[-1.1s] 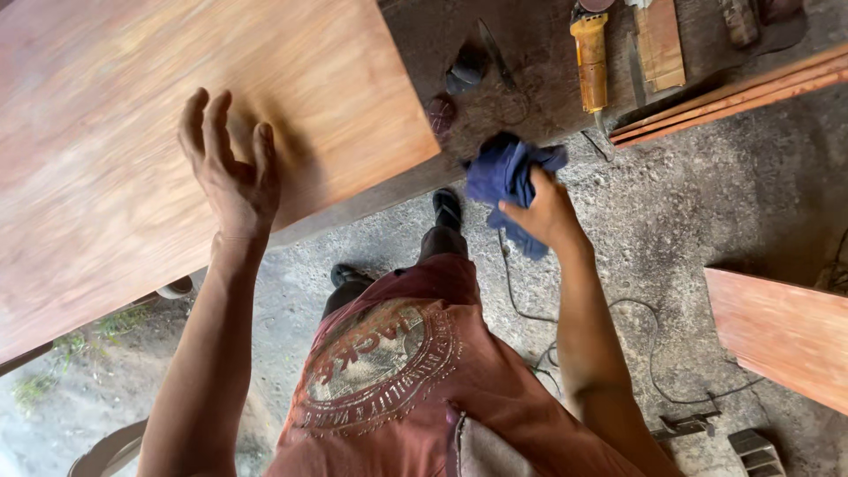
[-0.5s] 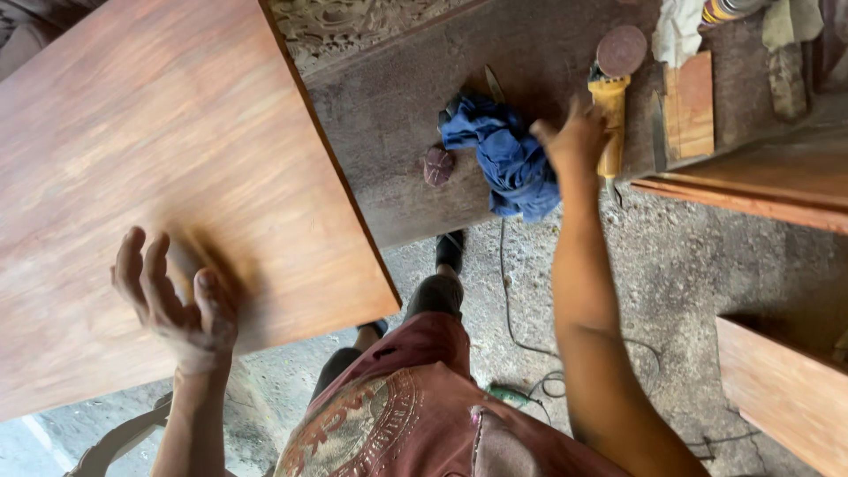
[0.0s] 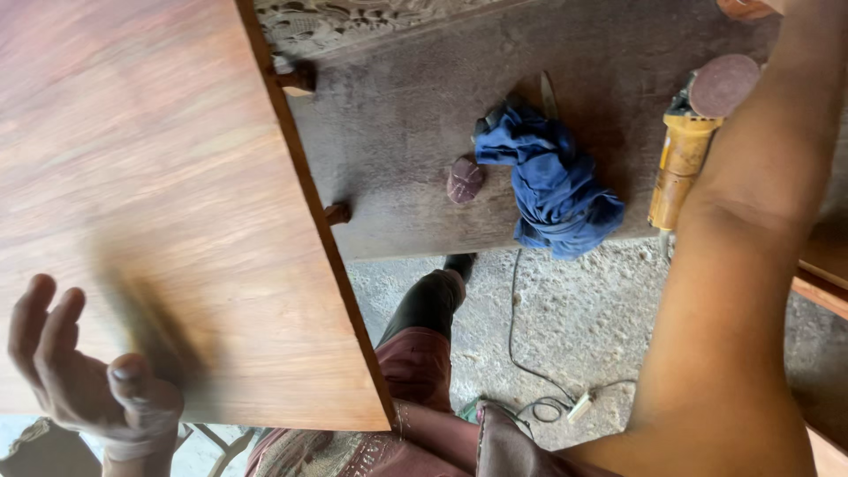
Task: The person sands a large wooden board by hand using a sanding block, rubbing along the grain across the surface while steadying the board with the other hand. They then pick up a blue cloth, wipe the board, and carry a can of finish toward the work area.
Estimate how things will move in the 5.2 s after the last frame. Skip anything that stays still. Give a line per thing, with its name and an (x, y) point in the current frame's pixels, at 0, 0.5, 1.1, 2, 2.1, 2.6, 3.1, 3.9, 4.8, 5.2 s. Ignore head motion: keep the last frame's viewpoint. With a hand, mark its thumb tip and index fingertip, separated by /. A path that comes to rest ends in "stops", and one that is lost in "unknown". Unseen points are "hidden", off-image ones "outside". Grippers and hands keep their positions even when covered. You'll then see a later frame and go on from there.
small orange can of finish: (745, 8) (721, 28) (459, 407) outside outside outside outside outside hidden hidden
small wooden paintbrush: hidden (776, 10) (508, 386) outside outside outside outside outside hidden hidden
left hand: (112, 367)/(72, 296) (152, 320)/(106, 267) (271, 448)/(258, 436) outside outside outside outside unknown

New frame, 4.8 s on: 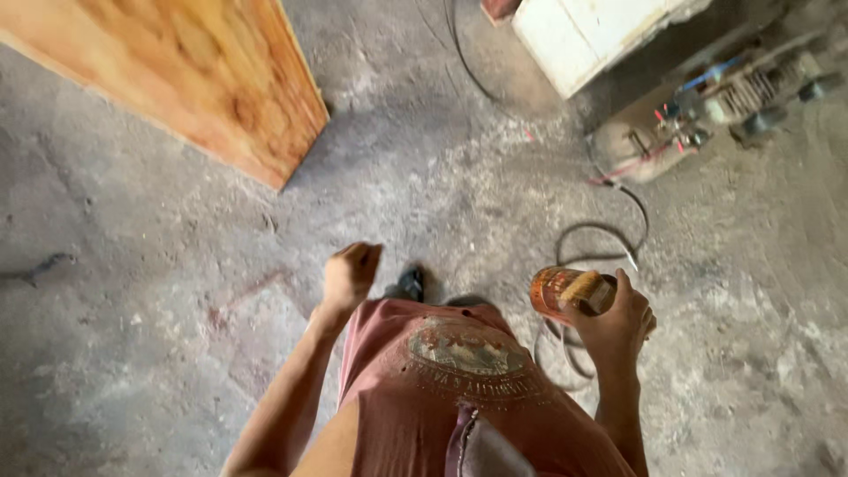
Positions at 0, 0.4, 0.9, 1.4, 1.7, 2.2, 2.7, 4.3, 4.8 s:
small orange can of finish: (559, 293) (540, 115) outside outside outside outside outside stops
small wooden paintbrush: (598, 294) (571, 91) outside outside outside outside outside outside outside
left hand: (379, 248)/(371, 259) (431, 45)/(427, 43) outside outside outside outside outside outside unknown
right hand: (565, 306)/(620, 270) (542, 107)/(586, 67) outside outside outside outside outside outside outside

